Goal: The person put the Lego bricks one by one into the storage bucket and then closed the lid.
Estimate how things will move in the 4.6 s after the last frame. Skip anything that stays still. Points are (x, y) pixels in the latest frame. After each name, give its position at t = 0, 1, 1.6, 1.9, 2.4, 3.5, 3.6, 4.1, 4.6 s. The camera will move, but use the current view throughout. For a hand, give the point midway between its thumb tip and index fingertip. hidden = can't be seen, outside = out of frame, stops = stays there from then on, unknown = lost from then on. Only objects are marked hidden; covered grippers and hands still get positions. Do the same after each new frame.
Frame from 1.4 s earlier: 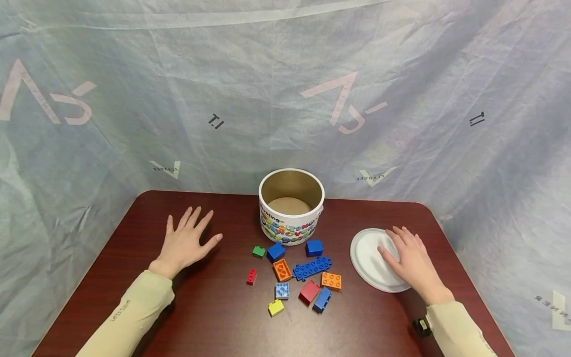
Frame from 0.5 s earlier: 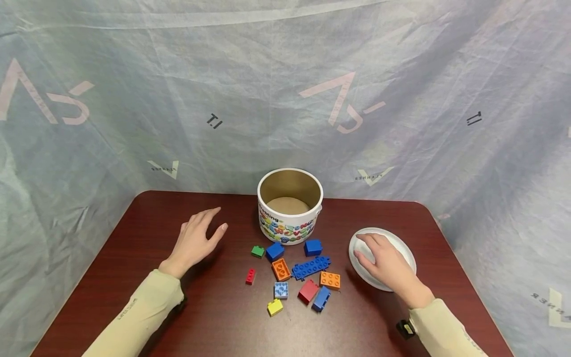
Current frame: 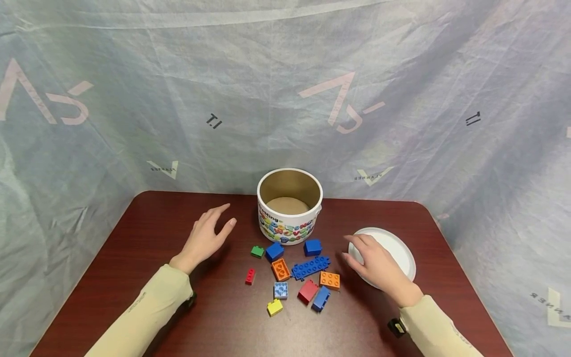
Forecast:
blue square Lego brick: (312, 248) (312, 248) (312, 248) (312, 248) (311, 248) (325, 239) (327, 235) (336, 214) (320, 197)
left hand: (232, 213) (245, 201) (256, 186) (261, 187) stops
right hand: (345, 247) (329, 248) (320, 249) (318, 247) (316, 248) (330, 238) (333, 235) (343, 214) (325, 196)

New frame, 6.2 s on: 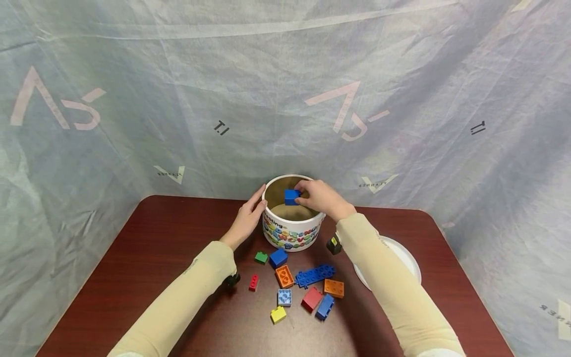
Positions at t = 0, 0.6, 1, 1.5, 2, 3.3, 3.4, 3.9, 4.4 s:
right hand: (296, 196) (297, 195) (305, 197) (319, 209) (327, 231) (338, 288) stops

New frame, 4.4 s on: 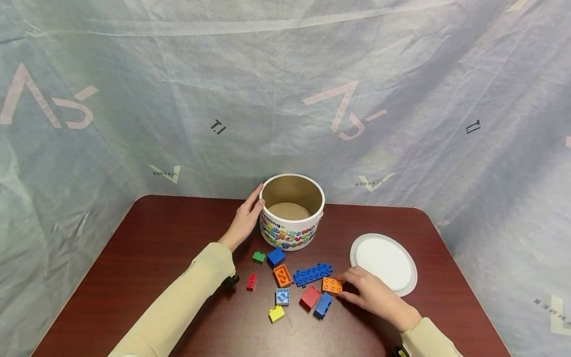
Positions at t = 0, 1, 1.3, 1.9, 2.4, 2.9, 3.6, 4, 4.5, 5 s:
orange flat six-stud Lego brick: (332, 286) (331, 258) (323, 243) (306, 215) (298, 199) (292, 192) (289, 189) (289, 214) hidden hidden
right hand: (338, 289) (339, 261) (330, 245) (313, 218) (305, 202) (299, 193) (295, 190) (297, 192) (306, 199) (315, 213)

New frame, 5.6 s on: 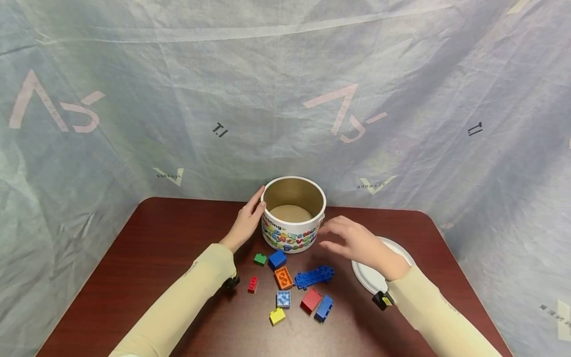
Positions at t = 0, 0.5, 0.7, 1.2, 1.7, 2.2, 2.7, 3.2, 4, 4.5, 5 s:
light blue Lego brick: (324, 308) (324, 308) (324, 308) (324, 308) (323, 308) (323, 307) (325, 299) (326, 296) (327, 267) (322, 245) (318, 222)
right hand: (321, 241) (329, 266) (331, 274) (330, 293) (323, 306) (321, 307) (323, 300) (327, 294) (329, 268) (325, 246) (321, 223)

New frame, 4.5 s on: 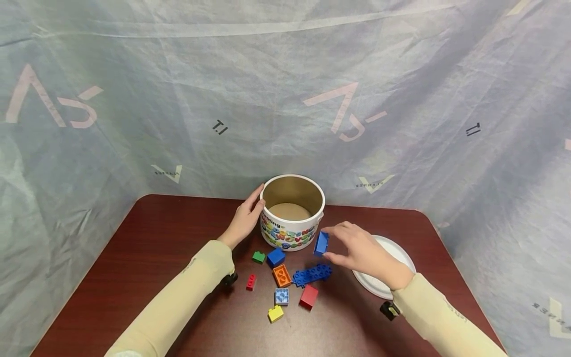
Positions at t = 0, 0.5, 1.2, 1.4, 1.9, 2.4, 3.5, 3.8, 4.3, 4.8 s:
light blue Lego brick: (321, 243) (318, 221) (309, 201) (308, 197) (303, 193) (297, 191) (289, 218) stops
right hand: (324, 245) (321, 222) (311, 201) (309, 197) (304, 193) (298, 191) (293, 194) (296, 194) (304, 199) (312, 213)

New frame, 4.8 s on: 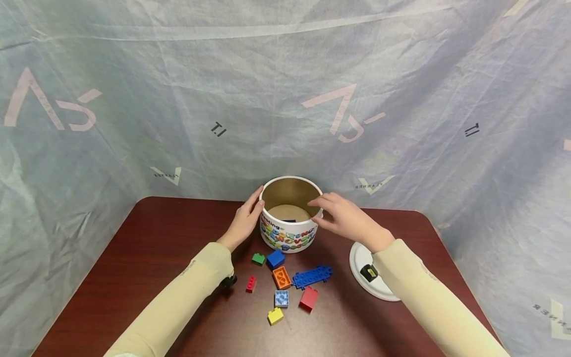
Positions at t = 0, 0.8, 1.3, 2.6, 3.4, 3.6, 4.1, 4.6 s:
right hand: (311, 214) (320, 241) (321, 255) (320, 276) (321, 277) (321, 277) (322, 279) (327, 276)

